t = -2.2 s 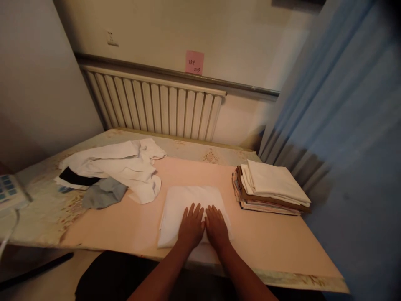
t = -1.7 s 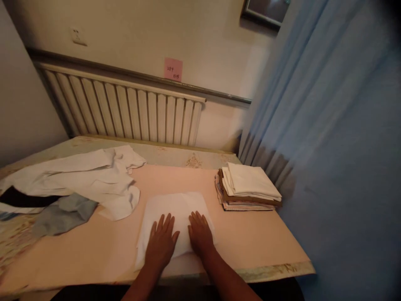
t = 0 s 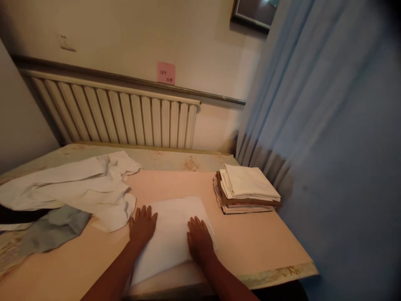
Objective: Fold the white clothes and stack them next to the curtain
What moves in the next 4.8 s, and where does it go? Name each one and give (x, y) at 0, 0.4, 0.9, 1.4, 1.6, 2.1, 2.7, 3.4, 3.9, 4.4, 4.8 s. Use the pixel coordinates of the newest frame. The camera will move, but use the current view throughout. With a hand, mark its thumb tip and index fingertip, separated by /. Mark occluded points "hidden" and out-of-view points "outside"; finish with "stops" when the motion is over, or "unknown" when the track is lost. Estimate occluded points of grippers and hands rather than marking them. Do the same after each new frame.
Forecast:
left hand: (154, 213)/(151, 206) (171, 228)/(170, 216) (165, 230)/(163, 217) stops

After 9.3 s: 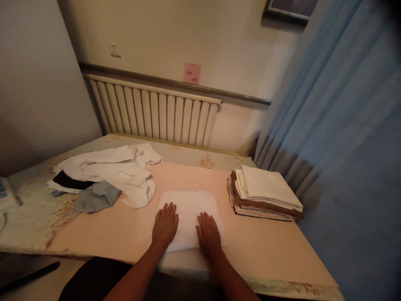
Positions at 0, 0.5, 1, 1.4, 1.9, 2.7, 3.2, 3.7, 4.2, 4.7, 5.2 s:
right hand: (199, 226)/(197, 217) (198, 227)/(195, 219) (198, 227)/(196, 219) (198, 227)/(196, 219) (198, 227)/(195, 219) (187, 212)/(186, 203) (194, 200)/(193, 193) (198, 199)/(202, 193) (207, 212)/(209, 203) (215, 235)/(215, 222) (204, 231)/(203, 219)

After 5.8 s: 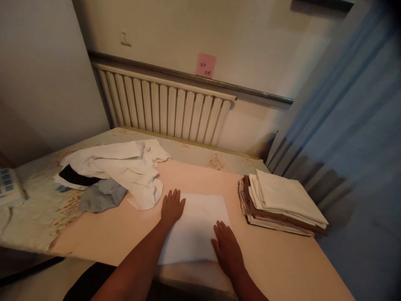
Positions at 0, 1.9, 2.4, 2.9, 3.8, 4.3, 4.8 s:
right hand: (215, 240)/(214, 227) (217, 240)/(215, 228) (217, 239)/(215, 227) (217, 239)/(215, 227) (232, 236)/(230, 231) (231, 246)/(229, 244) (227, 243)/(229, 244)

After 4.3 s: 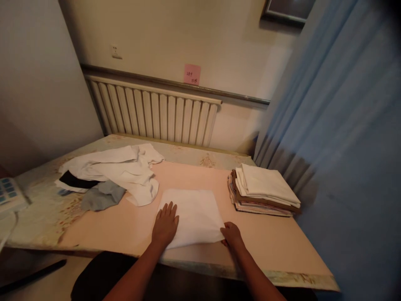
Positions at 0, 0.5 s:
left hand: (176, 216)/(177, 206) (163, 219)/(159, 216)

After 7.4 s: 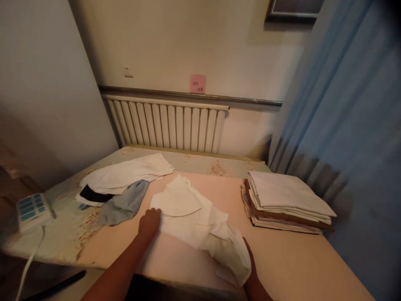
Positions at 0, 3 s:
loose white shirt: (197, 222) (188, 237)
left hand: (157, 215)/(158, 216) (101, 195)/(104, 188)

